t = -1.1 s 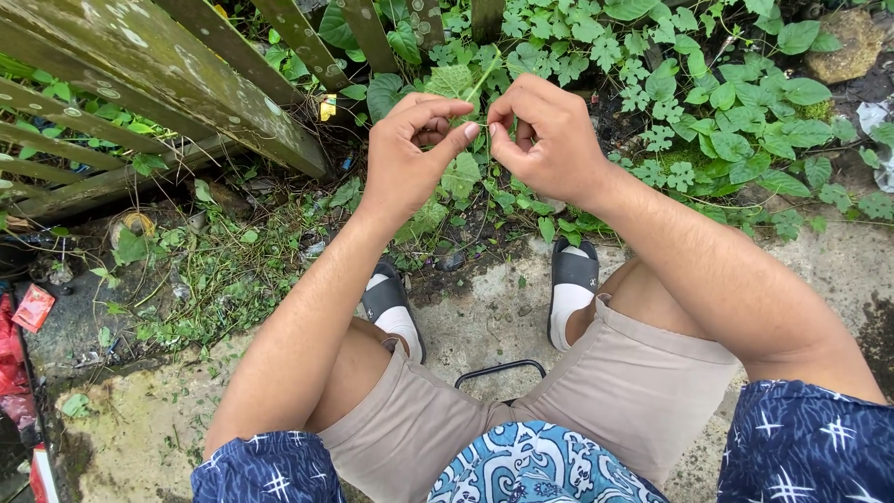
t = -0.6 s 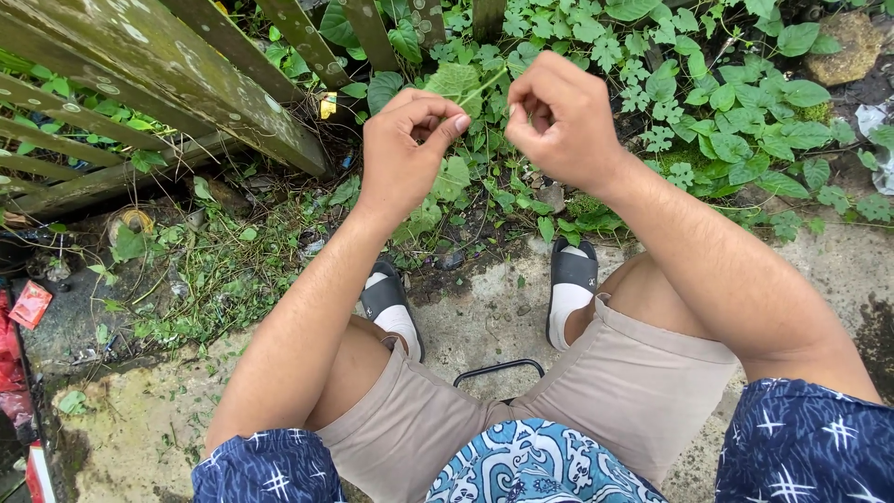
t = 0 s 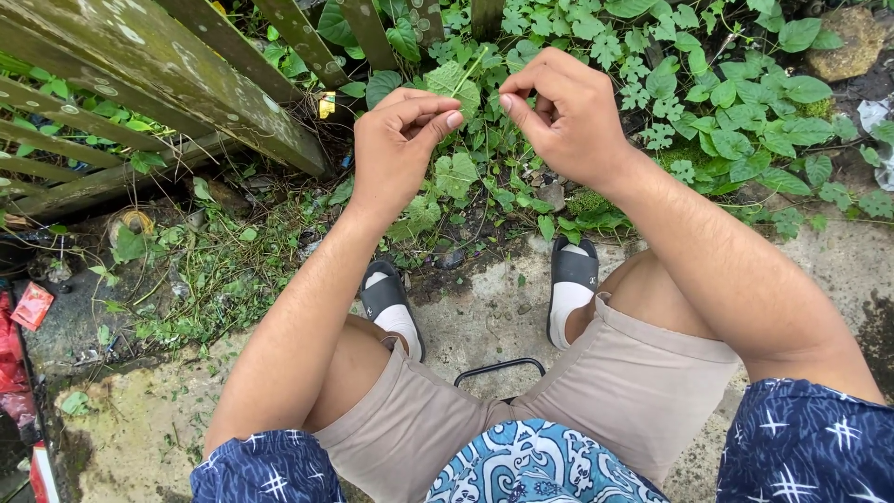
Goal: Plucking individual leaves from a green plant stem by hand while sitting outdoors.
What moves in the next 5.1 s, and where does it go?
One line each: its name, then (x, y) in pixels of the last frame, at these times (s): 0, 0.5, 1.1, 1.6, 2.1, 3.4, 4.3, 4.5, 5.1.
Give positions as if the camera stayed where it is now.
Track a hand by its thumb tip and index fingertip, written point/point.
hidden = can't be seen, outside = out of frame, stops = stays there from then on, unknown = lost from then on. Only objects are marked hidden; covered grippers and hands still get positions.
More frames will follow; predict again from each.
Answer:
green plant stem with leaves: (455, 92) (461, 95) (476, 107) (479, 108) (480, 107) (464, 95) (480, 106) stops
left hand: (459, 116)/(460, 105) (463, 122)/(467, 109) (476, 135)/(481, 125) (477, 141)/(483, 138) (479, 141)/(485, 142) (455, 123)/(449, 86) (471, 132)/(473, 112) (472, 131)/(474, 119) (475, 121)/(476, 122)
right hand: (503, 96)/(503, 95) (488, 124)/(489, 108) (487, 128)/(491, 126) (493, 138)/(499, 132) (497, 141)/(504, 132) (518, 90)/(517, 87) (492, 106)/(490, 101) (489, 112)/(487, 107) (500, 101)/(497, 105)

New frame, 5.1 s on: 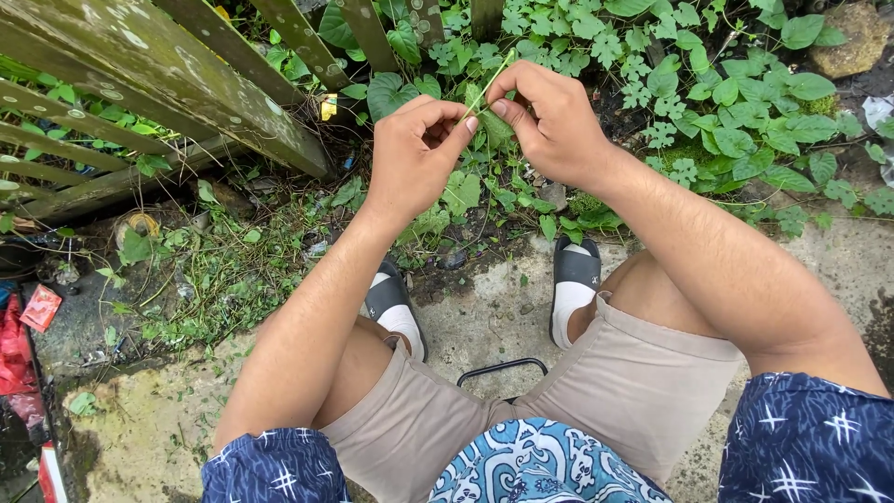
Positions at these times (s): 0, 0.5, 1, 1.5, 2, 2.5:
green plant stem with leaves: (476, 105) (475, 99) (439, 87) (452, 93) (470, 105) (475, 107)
left hand: (474, 121)/(474, 122) (473, 122)/(475, 121) (440, 106)/(445, 109) (451, 111)/(454, 109) (466, 125)/(468, 125) (470, 124)/(471, 124)
right hand: (498, 101)/(495, 105) (500, 101)/(498, 109) (524, 68)/(525, 63) (507, 101)/(489, 95) (477, 117)/(477, 107) (486, 113)/(491, 120)

